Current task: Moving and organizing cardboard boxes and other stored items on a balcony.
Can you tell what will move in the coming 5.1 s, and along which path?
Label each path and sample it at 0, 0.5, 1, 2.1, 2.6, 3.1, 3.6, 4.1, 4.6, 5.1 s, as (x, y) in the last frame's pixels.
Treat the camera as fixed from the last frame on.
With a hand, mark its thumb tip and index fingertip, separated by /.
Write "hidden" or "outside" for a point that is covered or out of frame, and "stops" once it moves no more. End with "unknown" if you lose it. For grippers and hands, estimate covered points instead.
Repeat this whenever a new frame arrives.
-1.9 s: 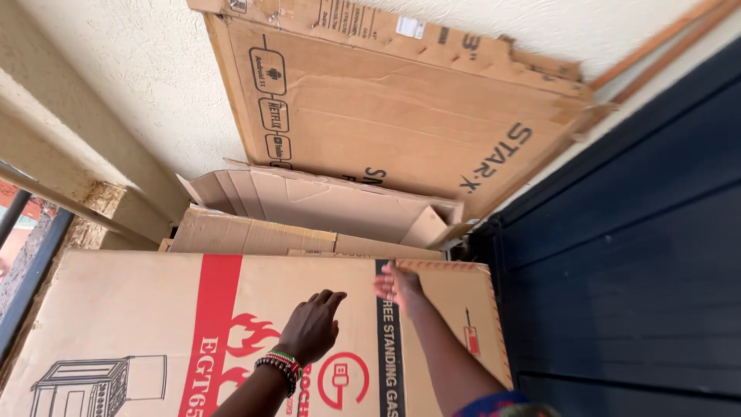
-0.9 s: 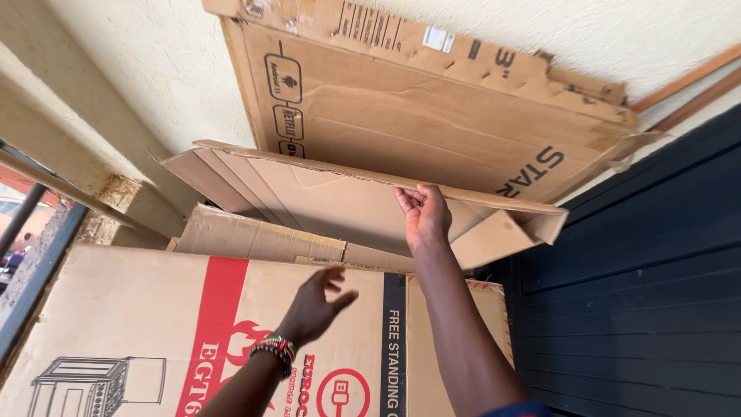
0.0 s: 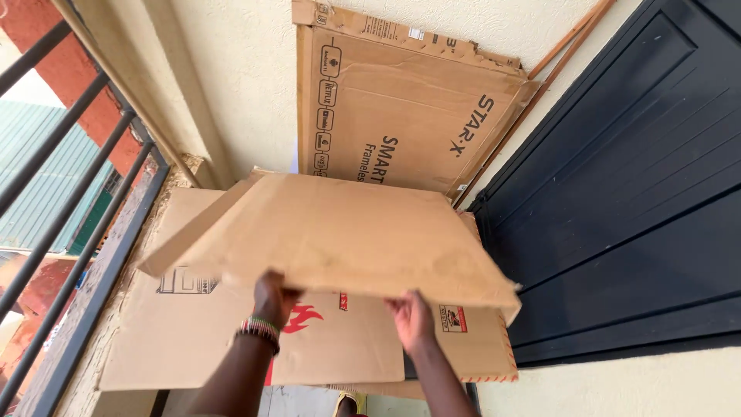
plain flattened cardboard box: (342, 237) (340, 276) stops
flattened Star-X TV box: (399, 122) (399, 122) (399, 122) (377, 150) (426, 112) (413, 117) (332, 189) (319, 217) (318, 219) (325, 237)
left hand: (281, 268)/(289, 269) (286, 327)/(284, 337) (333, 245)/(321, 222) (374, 167)/(371, 145) (371, 172)/(373, 146) (254, 50)/(264, 67) (235, 190)/(238, 197) (208, 241)/(187, 260) (199, 247)/(179, 265) (178, 250)/(163, 245)
right hand: (408, 289)/(405, 292) (384, 364)/(377, 371) (394, 276)/(392, 277) (410, 105)/(412, 61) (476, 32)/outside (332, 45)/(322, 41) (241, 228)/(245, 202) (392, 203)/(416, 195) (437, 235)/(431, 242) (438, 253)/(443, 256)

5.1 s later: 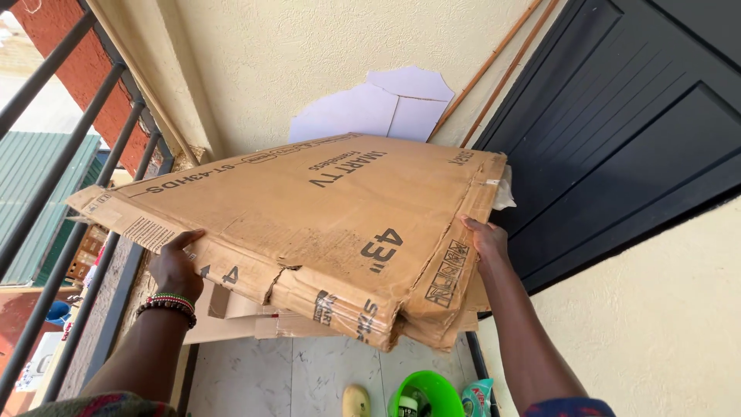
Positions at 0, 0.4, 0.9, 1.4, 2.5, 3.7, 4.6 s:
flattened Star-X TV box: (336, 208) (359, 234) (353, 254) (358, 257) (355, 238) stops
wide white board piece: (342, 116) (342, 116) (342, 116) (342, 116) (342, 116) (398, 93) (435, 44)
left hand: (200, 231)/(183, 227) (218, 241)/(217, 250) (282, 361)/(287, 307) (300, 376)/(327, 347) (361, 277)/(377, 250) (397, 166)/(397, 147) (348, 102)/(354, 114)
right hand: (460, 216)/(464, 219) (440, 291)/(440, 302) (355, 337)/(355, 342) (389, 339)/(380, 347) (416, 257)/(413, 264) (407, 122)/(411, 107) (475, 87)/(477, 82)

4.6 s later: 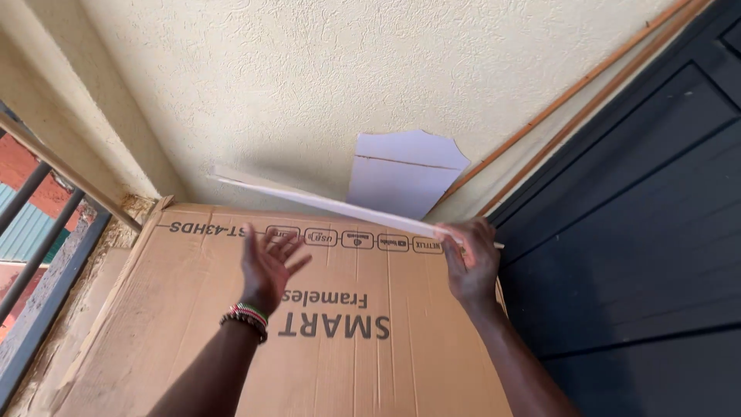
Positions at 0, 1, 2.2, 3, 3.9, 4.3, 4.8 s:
wide white board piece: (342, 208) (301, 340) (355, 260) stops
long white board piece: (399, 174) (399, 174) (399, 174) (405, 187) (314, 287) (305, 337) (397, 297)
left hand: (250, 230)/(275, 230) outside (374, 282)/(370, 275) (371, 284)/(372, 282) (325, 352)/(329, 348) (339, 406)/(339, 415) (401, 368)/(393, 361)
right hand: (436, 235)/(438, 229) outside/(376, 401) (417, 212)/(426, 187) (422, 164)/(429, 162) (453, 412)/(435, 388) outside/(450, 400) (462, 415)/(456, 391)

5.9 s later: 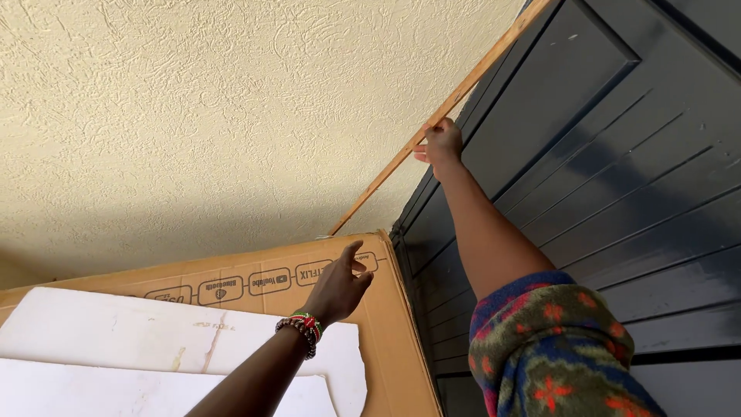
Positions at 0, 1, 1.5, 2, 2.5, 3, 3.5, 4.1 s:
long wooden stick: (438, 118) (705, 296) outside outside outside stops
left hand: (370, 273)/(358, 242) (406, 330)/(402, 285) outside outside outside outside outside outside
right hand: (428, 126)/(431, 126) (540, 302)/(537, 305) outside outside outside outside outside outside

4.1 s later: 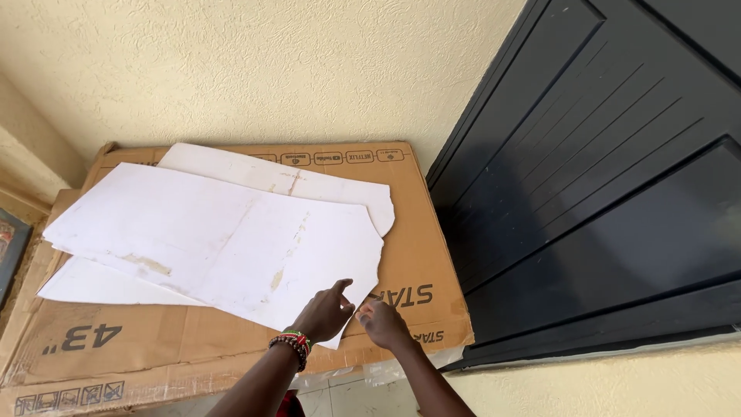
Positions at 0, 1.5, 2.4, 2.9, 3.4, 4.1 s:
plain flattened cardboard box: hidden hidden (179, 339) (142, 325) (140, 331) (77, 309)
flattened Star-X TV box: (232, 330) (232, 330) (237, 287) (201, 288) (223, 274) (151, 282)
flattened gas cooker box with red stripe: (41, 266) hidden (168, 366) (145, 350) (146, 355) (224, 298)
brown corrugated cardboard sheet: hidden hidden (369, 335) (358, 326) (358, 331) (260, 315)
left hand: (350, 308)/(348, 281) (273, 379)/(285, 342) (274, 333)/(283, 293) (270, 306)/(282, 275) (266, 323)/(283, 286) (237, 301)/(253, 266)
right hand: (360, 314)/(366, 314) (334, 353)/(329, 350) (342, 310)/(339, 304) (318, 293)/(326, 288) (316, 297)/(320, 289) (299, 275)/(302, 271)

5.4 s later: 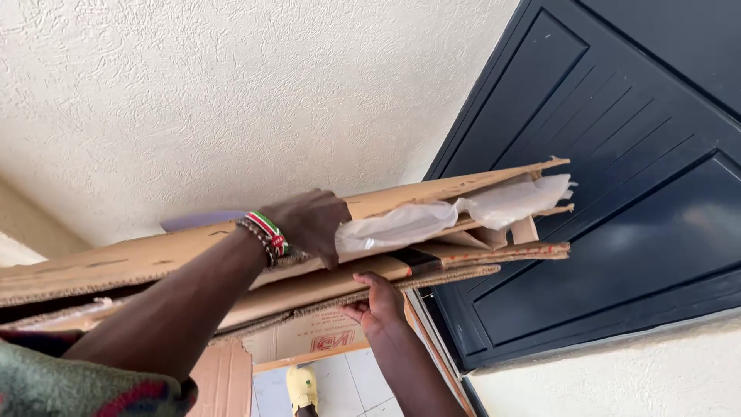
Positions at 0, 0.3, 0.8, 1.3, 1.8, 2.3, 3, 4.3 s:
flattened Star-X TV box: (243, 237) (231, 223) (243, 235) (297, 259) (315, 274) (311, 290) (322, 275) (322, 275)
flattened gas cooker box with red stripe: (295, 295) (290, 280) (308, 293) (77, 294) (112, 308) (88, 344) (88, 344) (80, 340)
brown corrugated cardboard sheet: (336, 301) (325, 290) (331, 304) (428, 326) (435, 373) hidden hidden hidden
left hand: (327, 266)/(330, 240) (325, 249)/(322, 224) (336, 263)/(338, 240) (360, 316)/(361, 296) (359, 368)/(368, 325) (341, 378)/(338, 331) (167, 355)/(152, 316) (18, 380)/(16, 347)
right hand: (361, 275)/(360, 273) (356, 259)/(355, 257) (369, 277)/(368, 278) (378, 340)/(377, 336) (387, 406)/(384, 403) (390, 396)/(386, 404) (248, 321)/(264, 309) (49, 416)/(44, 398)

